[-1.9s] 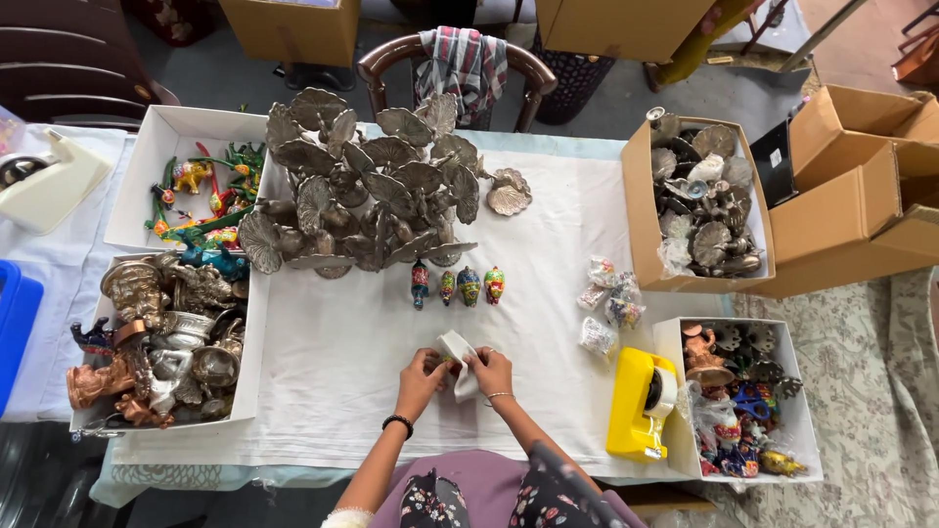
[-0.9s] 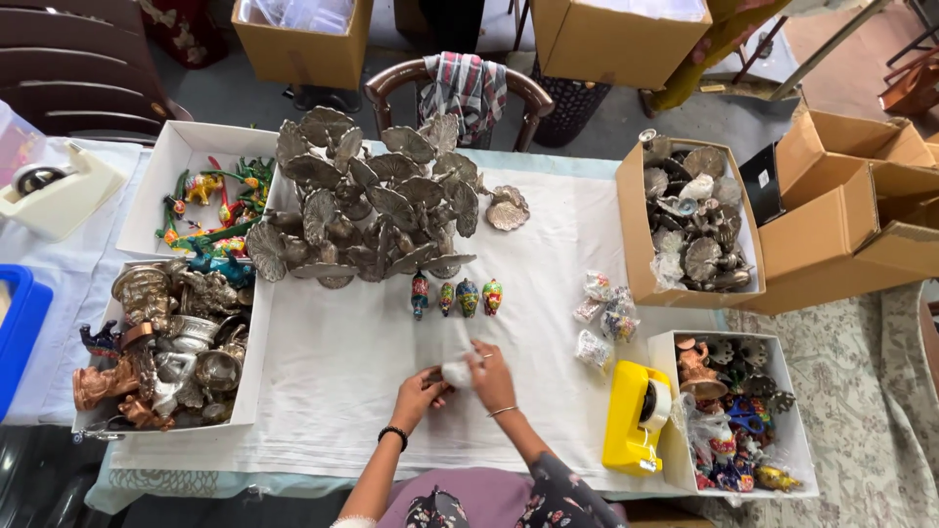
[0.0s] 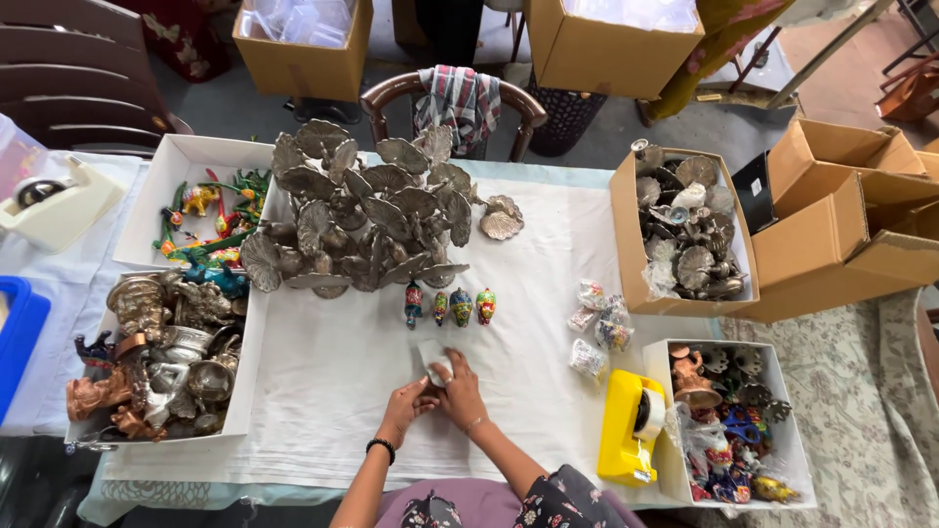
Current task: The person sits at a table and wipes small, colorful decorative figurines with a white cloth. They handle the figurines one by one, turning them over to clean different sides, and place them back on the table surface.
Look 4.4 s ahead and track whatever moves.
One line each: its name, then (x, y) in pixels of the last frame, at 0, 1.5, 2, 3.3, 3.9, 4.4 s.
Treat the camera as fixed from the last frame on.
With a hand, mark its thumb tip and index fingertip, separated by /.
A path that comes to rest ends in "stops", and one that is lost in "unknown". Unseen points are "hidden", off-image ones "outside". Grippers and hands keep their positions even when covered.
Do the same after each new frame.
white cloth: (440, 373) (412, 350) (418, 375) (465, 339) (448, 350) (422, 362)
red and green painted figurine: (433, 390) hidden hidden (430, 354) (436, 372) (431, 381)
left hand: (424, 377)/(435, 384) (418, 366)/(426, 354) (415, 366)/(428, 354) (427, 368)/(420, 339) (424, 377)/(426, 363) (421, 378)/(424, 365)
right hand: (432, 389)/(429, 365) (406, 355)/(412, 333) (423, 372)/(425, 352) (460, 339)/(478, 333) (445, 342)/(457, 347) (431, 374)/(428, 362)

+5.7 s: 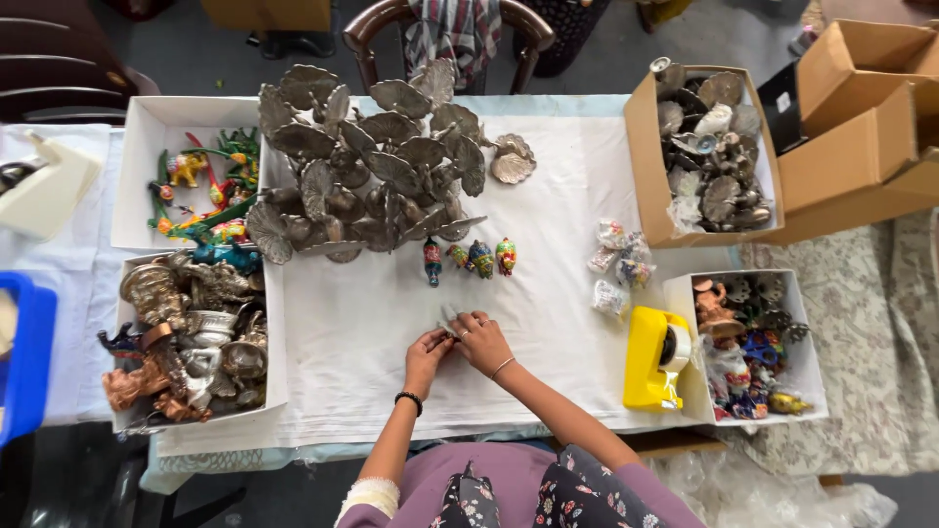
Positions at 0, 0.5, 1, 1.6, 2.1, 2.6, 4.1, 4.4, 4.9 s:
white cloth: (449, 320) (456, 314) (481, 354) (459, 328) (465, 336) (472, 328) (461, 327) (459, 334) (466, 342)
red and green painted figurine: (449, 336) (457, 335) (466, 333) (469, 343) (472, 352) (463, 353) stops
left hand: (448, 340)/(447, 328) (452, 340)/(450, 332) (472, 337)/(459, 317) (464, 337)/(458, 337) (451, 347)/(452, 336) (456, 343)/(467, 349) (466, 360)/(460, 342) (471, 360)/(466, 348) (478, 358)/(468, 348)
right hand: (456, 348)/(450, 323) (459, 346)/(459, 314) (478, 345)/(474, 325) (465, 383)/(459, 332) (465, 334)/(465, 333) (474, 327)/(485, 329) (478, 332)/(472, 322) (474, 341)/(466, 332) (480, 345)/(473, 345)

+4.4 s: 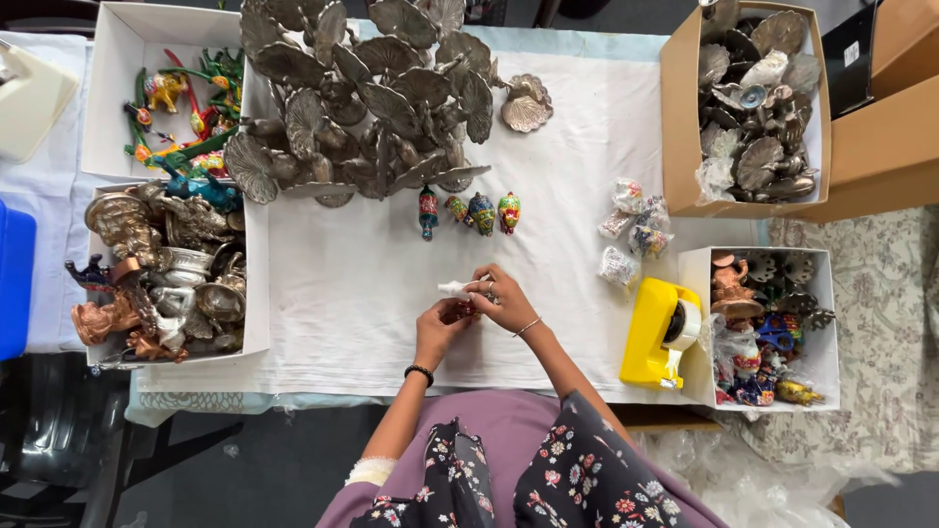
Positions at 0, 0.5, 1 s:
white cloth: (459, 289) (466, 297) (473, 266)
left hand: (470, 316)/(466, 303) (477, 315)/(468, 303) (474, 297)/(476, 282)
right hand: (475, 297)/(466, 288) (480, 302)/(473, 301) (483, 293)/(479, 267)

